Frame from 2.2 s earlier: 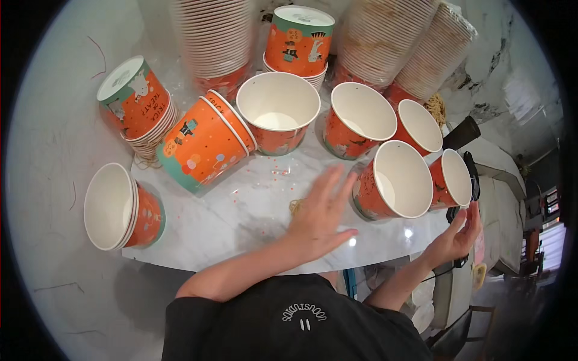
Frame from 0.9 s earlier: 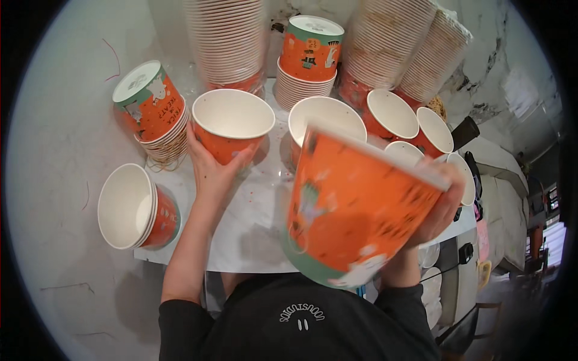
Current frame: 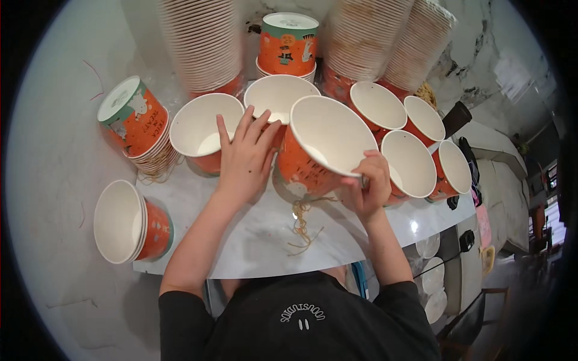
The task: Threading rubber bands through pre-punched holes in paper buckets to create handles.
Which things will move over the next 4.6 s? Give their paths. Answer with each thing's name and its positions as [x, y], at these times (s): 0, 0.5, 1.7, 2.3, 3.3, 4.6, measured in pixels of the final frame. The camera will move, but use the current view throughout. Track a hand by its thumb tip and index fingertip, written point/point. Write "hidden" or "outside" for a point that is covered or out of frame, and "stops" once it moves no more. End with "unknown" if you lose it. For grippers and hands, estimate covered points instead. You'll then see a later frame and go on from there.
orange Halloween paper bucket: [208, 134] [184, 132] [192, 128] stops
orange Halloween paper bucket: [323, 147] [336, 121] stops
orange Halloween paper bucket: [276, 102] [263, 120] stops
orange Halloween paper bucket: [120, 222] [120, 222] [166, 248] [136, 203] stops
orange Halloween paper bucket: [144, 225] [144, 225] [201, 255] [214, 228] [184, 238] [208, 200]
orange Halloween paper bucket: [158, 229] [158, 229] [223, 262] [262, 240] [234, 258] [427, 226]
left hand: [267, 149]/[272, 124] [240, 155]/[237, 133] [171, 294]/[167, 293] [152, 232]/[147, 226] [198, 292]/[190, 289] [219, 243]/[217, 236]
right hand: [335, 179]/[352, 171] [335, 145]/[339, 138] [219, 300]/[194, 217] [237, 281]/[246, 191] [222, 294]/[227, 213] [394, 243]/[427, 249]

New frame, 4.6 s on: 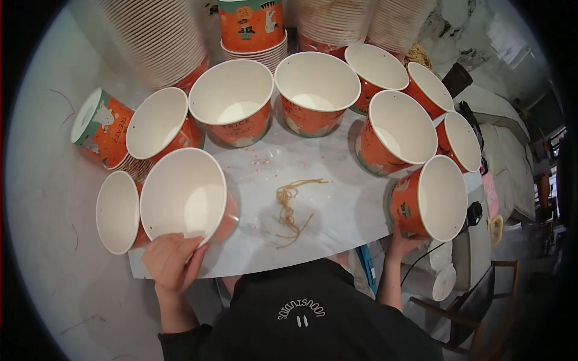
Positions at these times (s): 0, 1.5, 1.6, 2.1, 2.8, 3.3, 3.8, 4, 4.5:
orange Halloween paper bucket: [189, 199] [185, 187] [185, 187] [185, 187] [185, 187] [185, 187] [189, 183] [186, 189] [218, 211]
tan handle string: hidden [336, 165] [385, 153] [274, 179] [236, 176] [216, 177] [264, 191] [276, 201] hidden
bunch of tan strings: [288, 205] [289, 167] [275, 150] [267, 152] [254, 155] stops
left hand: [202, 244]/[196, 239] [290, 188]/[289, 178] [292, 181]/[290, 167] [289, 214]/[262, 154] [220, 173]/[225, 152] [201, 185]/[199, 175] [230, 197]/[207, 175] [229, 214]/[214, 174] [228, 265]/[194, 193]
right hand: [396, 218]/[431, 223] [432, 167]/[420, 166] [523, 183]/[517, 178] [331, 176]/[298, 161] [258, 183]/[243, 171] [229, 181]/[224, 171] [246, 149]/[243, 141] [239, 166]/[237, 157] [222, 202]/[213, 192]

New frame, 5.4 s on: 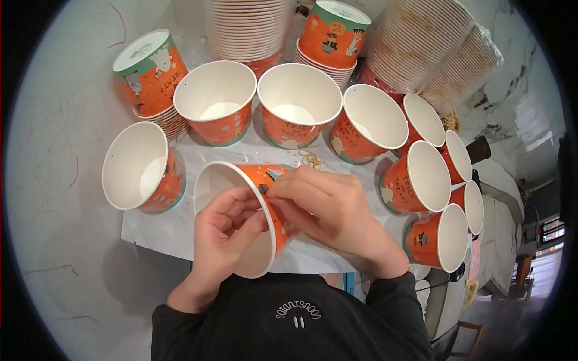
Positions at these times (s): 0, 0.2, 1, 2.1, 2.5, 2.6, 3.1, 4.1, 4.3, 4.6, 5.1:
orange Halloween paper bucket: [247, 213] [248, 214] [253, 208] [256, 218] [267, 247] [271, 238] [300, 244] [280, 232] [283, 228] [278, 221] [279, 221]
tan handle string: hidden hidden [265, 188] [276, 222] [288, 208] [291, 204] [306, 186] [290, 153] [292, 152] [289, 147] [287, 148]
left hand: [262, 213]/[263, 188] [262, 212]/[263, 190] [257, 210]/[262, 188] [245, 230]/[238, 225] [302, 208]/[295, 182] [299, 202]/[293, 167] [298, 193]/[310, 186] [276, 154]/[283, 161] [286, 157]/[290, 151] [288, 156]/[289, 131] [278, 158]/[289, 146]
right hand: [281, 206]/[279, 194] [282, 210]/[281, 195] [286, 211]/[273, 193] [297, 222]/[292, 206] [300, 216]/[295, 210] [307, 203]/[299, 198] [309, 170]/[306, 163] [307, 155]/[305, 148] [307, 152]/[303, 147] [301, 159]/[300, 152] [295, 148]/[292, 147]

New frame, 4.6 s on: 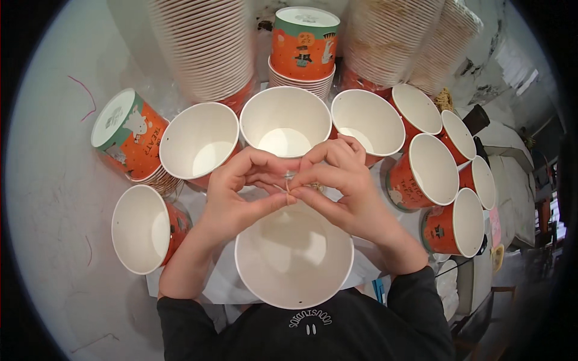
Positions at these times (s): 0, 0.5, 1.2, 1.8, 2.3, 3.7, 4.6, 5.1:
tan handle string: [287, 189] [285, 189] [287, 201] [289, 201] [292, 203] [294, 201] [285, 200] [276, 197]
left hand: [289, 198]/[283, 172] [280, 199]/[288, 188] [277, 198]/[277, 194] [279, 191]/[281, 198] [280, 191]/[288, 197] [289, 193]/[293, 194] [271, 190]/[274, 182] [268, 187]/[254, 171]
right hand: [302, 197]/[300, 191] [294, 188]/[291, 187] [290, 195]/[289, 191] [296, 205]/[300, 196] [303, 210]/[298, 197] [300, 200]/[307, 191] [298, 210]/[300, 203] [287, 206]/[289, 198]

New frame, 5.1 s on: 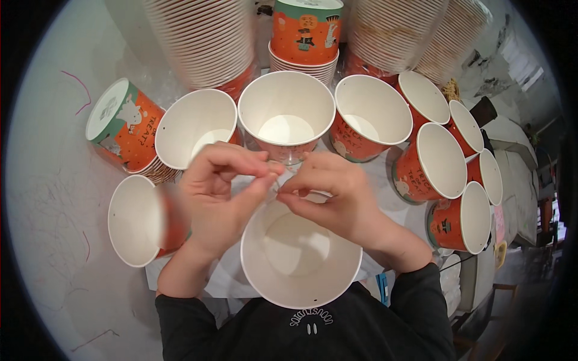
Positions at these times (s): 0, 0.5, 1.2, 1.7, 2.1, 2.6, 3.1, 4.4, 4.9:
orange Halloween paper bucket: [302, 250] [296, 262] [290, 254] [290, 254] [290, 254] [290, 254] [289, 214] [301, 231] [299, 231]
tan handle string: [275, 188] [295, 195] [303, 137] [322, 191] [302, 210] [302, 223] [341, 208] [312, 170] [308, 175]
left hand: [267, 178]/[251, 161] [288, 236]/[282, 234] [222, 178]/[219, 170] [295, 216]/[293, 179] [291, 213]/[297, 204] [290, 249]/[285, 236] [281, 280]/[319, 247] [285, 223]/[302, 180] [283, 225]/[303, 180]
right hand: [288, 198]/[290, 189] [299, 164]/[265, 168] [423, 94]/[406, 75] [338, 183]/[338, 156] [311, 213]/[310, 191] [325, 221]/[316, 215] [491, 320]/[501, 304] [333, 190]/[328, 186] [328, 197]/[320, 192]

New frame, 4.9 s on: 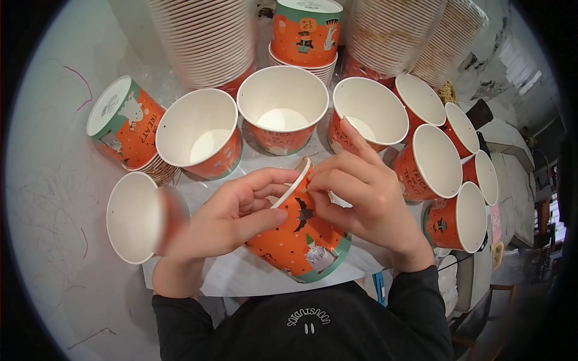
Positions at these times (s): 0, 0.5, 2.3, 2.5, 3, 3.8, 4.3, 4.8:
orange Halloween paper bucket: [297, 227] [292, 231] [307, 255] [303, 250] [303, 260] [289, 246] [287, 246] [285, 241]
tan handle string: [306, 171] [303, 176] [303, 210] [284, 221] [276, 236] [253, 259] [251, 252] [256, 255]
left hand: [282, 220]/[301, 177] [284, 195]/[298, 180] [295, 220]/[303, 199] [281, 208]/[283, 198] [271, 192]/[272, 165] [268, 197]/[270, 185] [270, 183]/[271, 175] [258, 196]/[261, 184]
right hand: [326, 193]/[318, 188] [319, 199]/[312, 195] [323, 225]/[321, 216] [323, 212]/[321, 206] [294, 210]/[289, 203] [289, 183]/[288, 177] [282, 190]/[290, 176] [288, 183]/[301, 169]

